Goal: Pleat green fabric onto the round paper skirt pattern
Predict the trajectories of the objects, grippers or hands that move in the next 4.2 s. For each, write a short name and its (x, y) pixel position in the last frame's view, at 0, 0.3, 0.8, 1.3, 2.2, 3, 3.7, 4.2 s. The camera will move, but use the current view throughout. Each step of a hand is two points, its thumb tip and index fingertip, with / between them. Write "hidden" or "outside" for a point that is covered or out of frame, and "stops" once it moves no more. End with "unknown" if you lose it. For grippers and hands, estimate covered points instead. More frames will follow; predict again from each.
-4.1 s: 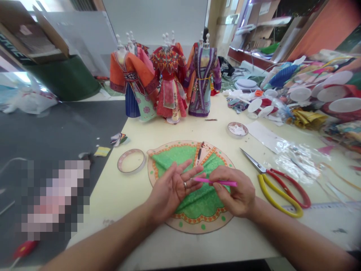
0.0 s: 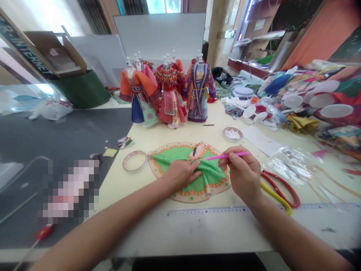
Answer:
pink pen-shaped craft tool: (226, 157) (219, 158) (196, 169) (213, 150) (213, 149) (200, 163) (201, 165) (196, 166)
green fabric skirt with round patterned border: (192, 172) (189, 165) (181, 170) (187, 161) (191, 156) (189, 154) stops
left hand: (201, 173)/(200, 164) (196, 152)/(195, 149) (180, 163)/(181, 161) (170, 148)/(172, 150) (164, 144)/(163, 142) (171, 172)/(172, 174) stops
right hand: (230, 154)/(226, 154) (224, 155)/(221, 156) (202, 163)/(200, 165) (216, 149)/(216, 149) (218, 147)/(217, 148) (202, 162)/(200, 162) (202, 162)/(200, 163) (197, 165)/(195, 165)

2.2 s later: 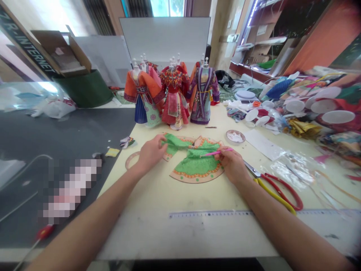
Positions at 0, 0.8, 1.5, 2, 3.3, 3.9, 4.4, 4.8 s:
pink pen-shaped craft tool: (217, 152) (204, 166) (205, 167) (200, 169) (195, 172) (196, 169) (198, 168) (208, 160)
left hand: (167, 146)/(167, 143) (174, 173)/(175, 175) (174, 174)/(174, 176) (175, 174)/(175, 176) (179, 176)/(174, 177) (177, 175)/(175, 177) (178, 171)/(176, 175) (173, 162)/(176, 157)
right hand: (221, 150)/(221, 151) (206, 164)/(204, 165) (206, 164)/(204, 166) (201, 167)/(199, 168) (195, 172)/(193, 172) (197, 168)/(195, 169) (199, 167)/(197, 167) (208, 160)/(206, 159)

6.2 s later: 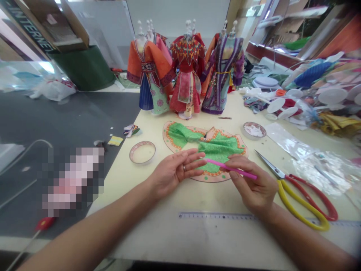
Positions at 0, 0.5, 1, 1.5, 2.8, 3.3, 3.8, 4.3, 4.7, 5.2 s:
pink pen-shaped craft tool: (229, 168) (222, 173) (220, 175) (219, 175) (211, 170) (210, 171) (211, 169) (212, 168) (214, 167) (239, 151)
left hand: (189, 154)/(198, 150) (184, 151)/(205, 157) (182, 148)/(206, 157) (183, 147)/(201, 152) (185, 166)/(187, 171) (189, 166)/(187, 170) (189, 166)/(188, 170) (190, 166)/(187, 170) (188, 163)/(187, 168) (190, 169)/(196, 169)
right hand: (231, 174)/(229, 167) (224, 179)/(218, 172) (223, 181)/(217, 175) (223, 181)/(216, 176) (213, 173)/(209, 170) (212, 174)/(208, 170) (213, 171)/(209, 168) (213, 170)/(210, 167) (216, 169)/(212, 166) (242, 155)/(240, 150)

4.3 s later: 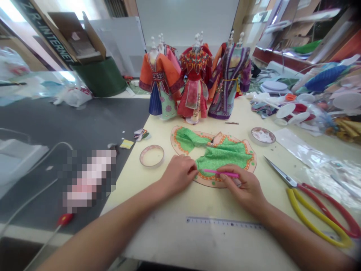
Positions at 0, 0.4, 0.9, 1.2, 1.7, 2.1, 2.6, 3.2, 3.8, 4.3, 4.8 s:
pink pen-shaped craft tool: (219, 173) (222, 172) (247, 157) (250, 159) (261, 155) (282, 151) (271, 152) (257, 142) (268, 151) (312, 159) (345, 149)
left hand: (197, 171)/(195, 174) (195, 168)/(194, 172) (198, 173)/(203, 174) (200, 197)/(204, 177) (189, 178)/(195, 168) (221, 194)/(221, 181) (220, 188)/(223, 177) (224, 189)/(225, 180) (221, 190)/(226, 184) (219, 187)/(225, 182) (216, 187)/(224, 181)
right hand: (221, 175)/(218, 172) (224, 174)/(220, 171) (250, 161)/(248, 156) (254, 162)/(250, 157) (265, 160)/(260, 155) (284, 153)/(280, 148) (268, 158)/(259, 149) (262, 156)/(252, 144) (257, 165)/(259, 161) (300, 162)/(286, 160) (327, 148)/(327, 151)

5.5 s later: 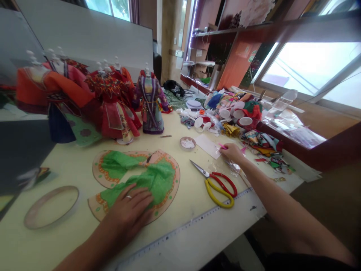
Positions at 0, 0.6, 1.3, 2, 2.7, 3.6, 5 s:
pink pen-shaped craft tool: (223, 148) (220, 142) (216, 142) (213, 143) (221, 141) (162, 196) (190, 131)
left hand: (149, 209)/(155, 199) (149, 208)/(155, 198) (149, 209)/(155, 199) (148, 209)/(154, 199) (148, 209)/(154, 199) (155, 212)/(162, 214) (150, 206)/(151, 217)

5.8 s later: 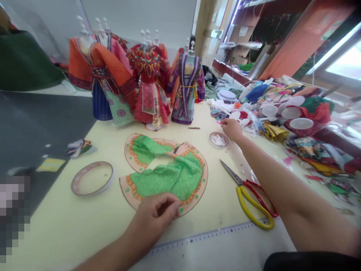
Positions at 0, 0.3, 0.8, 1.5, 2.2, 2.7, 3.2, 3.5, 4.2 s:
pink pen-shaped craft tool: (223, 123) (217, 130) (194, 197) (185, 198) (198, 191) (182, 217) stops
left hand: (179, 204)/(179, 215) (173, 192)/(173, 201) (168, 187)/(170, 189) (172, 196)/(168, 188) (149, 180)/(151, 172) (153, 195)/(158, 182) (149, 194)/(156, 182) stops
right hand: (223, 125)/(220, 123) (220, 132)/(216, 131) (204, 203)/(191, 199) (198, 204)/(185, 198) (196, 196)/(193, 191) (188, 223)/(173, 222) (190, 223)/(174, 224) (189, 223)/(174, 222) (189, 227)/(174, 226)

